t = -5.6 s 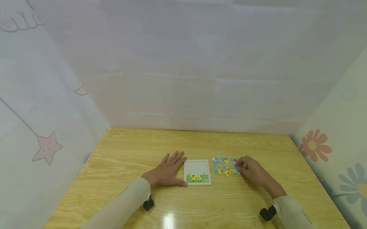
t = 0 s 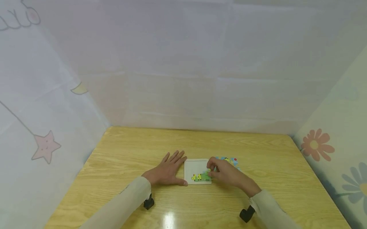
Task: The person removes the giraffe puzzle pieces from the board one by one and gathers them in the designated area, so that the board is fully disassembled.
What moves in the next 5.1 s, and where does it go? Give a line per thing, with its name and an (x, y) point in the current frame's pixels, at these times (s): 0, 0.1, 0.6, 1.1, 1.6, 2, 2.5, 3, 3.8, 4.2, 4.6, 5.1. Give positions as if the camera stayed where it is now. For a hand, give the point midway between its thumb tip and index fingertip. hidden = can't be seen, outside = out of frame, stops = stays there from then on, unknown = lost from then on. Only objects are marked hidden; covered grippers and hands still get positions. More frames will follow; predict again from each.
green corner puzzle piece: (206, 176) (209, 176) (218, 178) stops
right hand: (203, 172) (206, 173) (214, 176) (214, 177) (214, 176) (213, 175) (198, 176) (193, 178) (194, 178) (194, 178) (195, 177) (201, 178)

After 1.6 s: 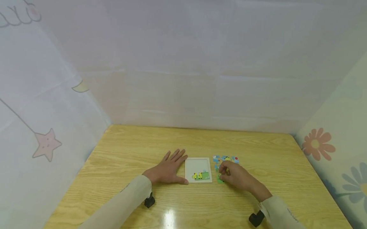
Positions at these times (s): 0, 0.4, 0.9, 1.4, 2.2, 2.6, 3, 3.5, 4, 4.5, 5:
yellow giraffe legs puzzle piece: (197, 176) (197, 176) (197, 176) (197, 176) (197, 176) (197, 176) (198, 176) (203, 175) (210, 176) (219, 175) (226, 174)
right hand: (215, 175) (214, 173) (199, 175) (194, 177) (194, 177) (194, 177) (196, 175) (202, 176) (209, 176) (217, 176) (225, 176)

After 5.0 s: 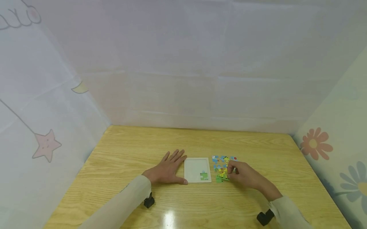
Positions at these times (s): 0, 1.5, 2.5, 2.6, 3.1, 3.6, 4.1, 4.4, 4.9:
right hand: (224, 176) (226, 176) (202, 174) (201, 174) (199, 176) (200, 177) (200, 176) (200, 172) (200, 172)

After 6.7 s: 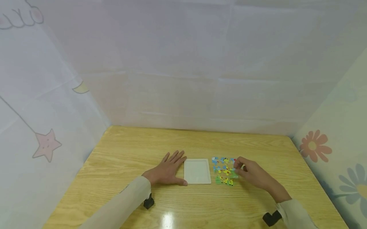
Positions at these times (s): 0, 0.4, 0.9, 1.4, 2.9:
green and pale blue corner puzzle piece: (234, 175) (239, 178) (241, 180) stops
right hand: (230, 170) (235, 172) (236, 176) stops

